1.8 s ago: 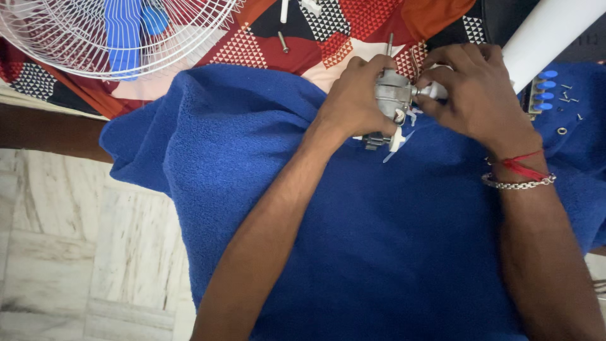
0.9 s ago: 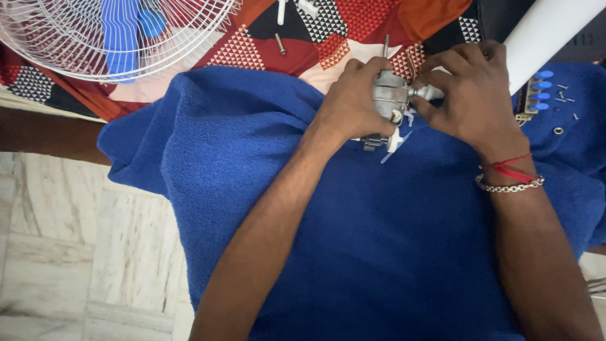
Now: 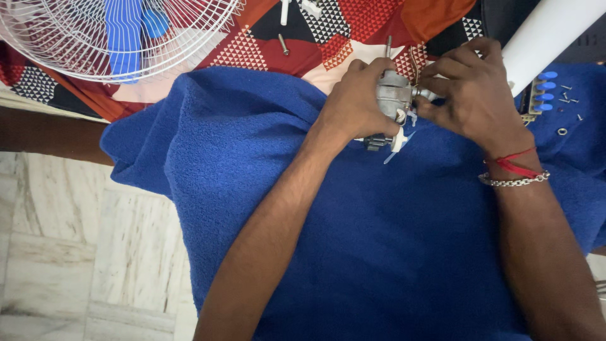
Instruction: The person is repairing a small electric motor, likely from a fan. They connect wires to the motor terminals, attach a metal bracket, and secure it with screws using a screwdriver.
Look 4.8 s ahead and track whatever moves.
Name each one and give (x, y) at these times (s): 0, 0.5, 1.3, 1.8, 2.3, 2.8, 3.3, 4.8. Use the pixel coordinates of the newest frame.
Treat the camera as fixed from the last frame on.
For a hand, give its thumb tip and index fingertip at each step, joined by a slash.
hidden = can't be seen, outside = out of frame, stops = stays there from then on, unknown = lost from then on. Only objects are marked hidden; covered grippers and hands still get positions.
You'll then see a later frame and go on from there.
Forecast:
white plastic neck joint: (431, 94) (440, 91) (433, 84) (435, 82) (435, 70) hidden hidden hidden
right hand: (418, 105)/(426, 86) (422, 108)/(420, 90) (448, 82)/(444, 81) (456, 88)/(455, 79) (440, 117)/(441, 108) (456, 118)/(454, 119) (480, 121)/(471, 125) (459, 118)/(459, 123)

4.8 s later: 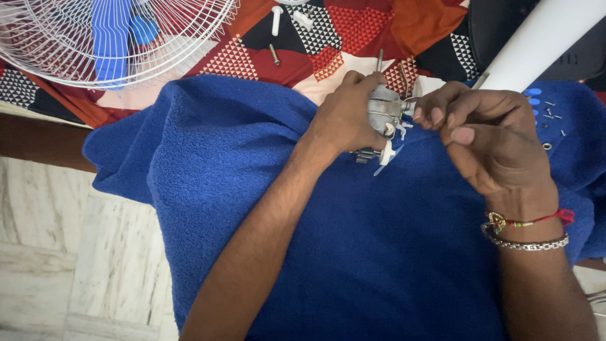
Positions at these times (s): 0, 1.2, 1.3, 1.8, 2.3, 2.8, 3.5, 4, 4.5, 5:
grey metal fan motor: (383, 111) (386, 112) (385, 112) (387, 112) (384, 109) (379, 89) (378, 88) (384, 97) (377, 91) (385, 92)
white plastic neck joint: hidden (426, 103) (425, 101) (429, 99) (427, 95) (435, 64) (440, 63) (456, 72) (438, 66) (443, 81)
left hand: (379, 149)/(381, 77) (382, 148)/(380, 77) (381, 148)/(380, 78) (384, 148)/(383, 75) (387, 146)/(386, 75) (382, 110)/(369, 50) (384, 106)/(375, 52) (380, 108)/(383, 66) (384, 107)/(386, 71) (395, 122)/(383, 54)
right hand: (453, 135)/(453, 140) (410, 111)/(416, 66) (412, 118)/(423, 81) (420, 116)/(432, 73) (432, 72)/(440, 68) (433, 117)/(426, 93) (424, 112)/(421, 108) (443, 108)/(436, 101) (413, 95)/(411, 98) (425, 82)/(423, 105)

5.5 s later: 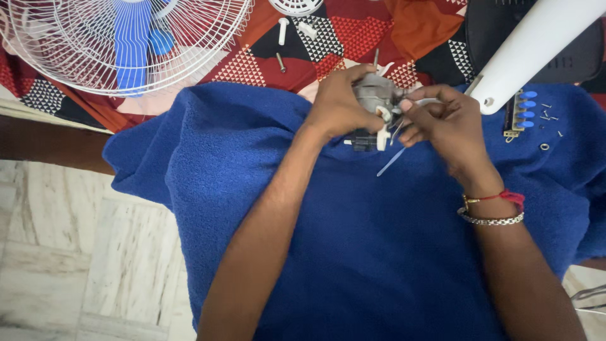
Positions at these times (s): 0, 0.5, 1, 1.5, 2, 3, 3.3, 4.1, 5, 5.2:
white plastic neck joint: (426, 101) (433, 67) (435, 86) (419, 84) (414, 85) (413, 83) (409, 76) (419, 92) (415, 98) (415, 98)
white fan stand: (534, 39) (534, 39) (534, 39) (534, 39) (534, 39) (534, 39) (534, 39) (530, 31) (507, 43) (502, 45)
flat metal link bracket: hidden (418, 118) (400, 114) (388, 122) (373, 118) (374, 112) (383, 112) (386, 112) (396, 103) (397, 104)
left hand: (381, 124)/(381, 69) (366, 112)/(376, 70) (380, 130)/(378, 77) (378, 147)/(372, 121) (365, 157)/(355, 128) (367, 133)/(375, 110) (376, 143)/(366, 124) (378, 138)/(370, 127) (387, 138)/(382, 122) (387, 150)/(377, 135)
right hand: (407, 107)/(409, 101) (426, 125)/(428, 86) (404, 123)/(409, 106) (392, 128)/(386, 108) (376, 119)/(377, 102) (436, 86)/(434, 66) (436, 70)/(435, 50) (437, 83)/(448, 71) (436, 85)/(432, 78) (439, 81)/(435, 73)

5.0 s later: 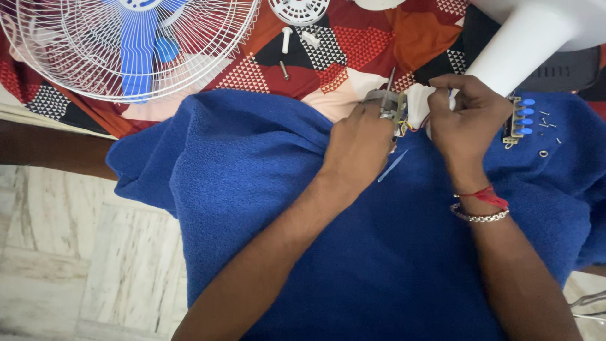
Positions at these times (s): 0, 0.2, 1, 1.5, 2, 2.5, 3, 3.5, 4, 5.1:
grey metal fan motor: (384, 108) (384, 108) (383, 109) (382, 107) (383, 110) (376, 112) stops
white plastic neck joint: (418, 103) (418, 103) (416, 97) (416, 97) (417, 97) (406, 91) (406, 90) (407, 88) (410, 98) (410, 98)
white fan stand: (509, 51) (504, 54) (497, 60) (506, 45) (491, 68) stops
flat metal link bracket: (399, 109) (400, 110) (392, 110) (388, 114) (390, 113) (380, 112) stops
left hand: (390, 143)/(385, 128) (389, 156)/(380, 140) (384, 152)/(371, 129) (384, 148)/(371, 127) (386, 148)/(374, 133) (375, 154)/(368, 126) (364, 134)/(373, 116) (369, 130)/(383, 111) (360, 139)/(379, 118) (364, 136)/(362, 117)
right hand: (439, 90)/(435, 84) (442, 87)/(438, 79) (478, 126)/(452, 81) (466, 108)/(461, 66) (423, 123)/(429, 92) (396, 114)/(410, 87) (389, 105)/(409, 80) (387, 101)/(402, 78) (472, 86)/(470, 72) (483, 158)/(483, 153)

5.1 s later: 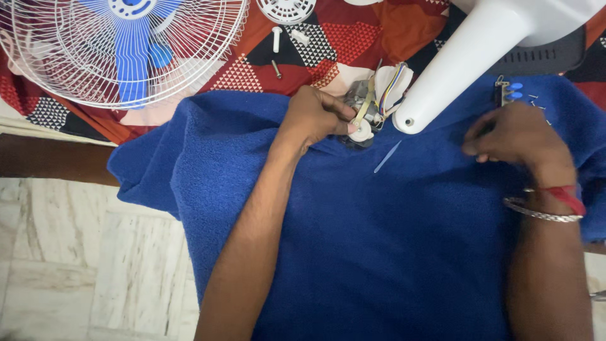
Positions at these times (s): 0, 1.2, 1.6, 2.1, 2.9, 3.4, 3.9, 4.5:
small silver screw: hidden (378, 121) (370, 128) (361, 130) (360, 132) (361, 132) (362, 130) (358, 133)
left hand: (354, 131)/(352, 114) (356, 117)/(355, 113) (354, 125)/(355, 112) (352, 126)/(355, 112) (355, 126)/(356, 113) (356, 125)/(354, 114) (355, 124)/(355, 113) (352, 117)/(354, 117)
right hand: (473, 147)/(474, 142) (382, 124)/(382, 117) (376, 130)/(379, 124) (372, 128)/(372, 123) (367, 134)/(365, 126) (366, 137)/(363, 122) (367, 133)/(370, 119) (364, 135)/(360, 125)

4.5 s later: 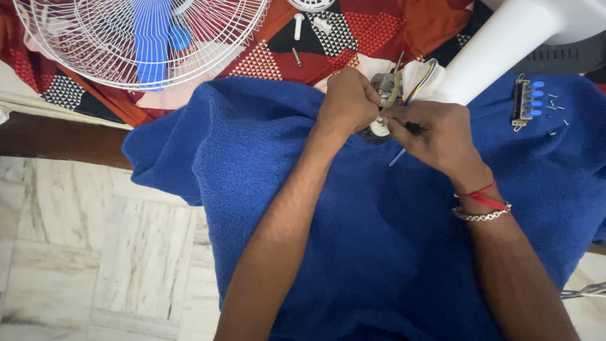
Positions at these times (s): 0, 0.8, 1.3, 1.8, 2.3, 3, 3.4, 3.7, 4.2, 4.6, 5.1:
small blue screwdriver: (397, 158) (397, 158) (397, 158) (397, 158) (397, 158) (397, 158) (397, 158) (397, 158) (397, 158) (399, 153) (440, 109)
left hand: (370, 105)/(373, 104) (370, 104)/(369, 101) (368, 108)/(372, 103) (371, 113)/(373, 103) (374, 112)/(371, 103) (373, 112)/(373, 102) (371, 114)/(373, 103) (373, 113)/(373, 104) (385, 126)/(388, 106) (389, 118)/(380, 113) (381, 122)/(386, 107)
right hand: (387, 121)/(383, 112) (387, 122)/(386, 113) (384, 124)/(382, 114) (390, 123)/(387, 111) (382, 119)/(389, 113) (389, 122)/(387, 109) (387, 121)/(388, 111) (392, 122)/(390, 110) (419, 144)/(420, 130) (407, 156)/(401, 151) (433, 111)/(437, 110)

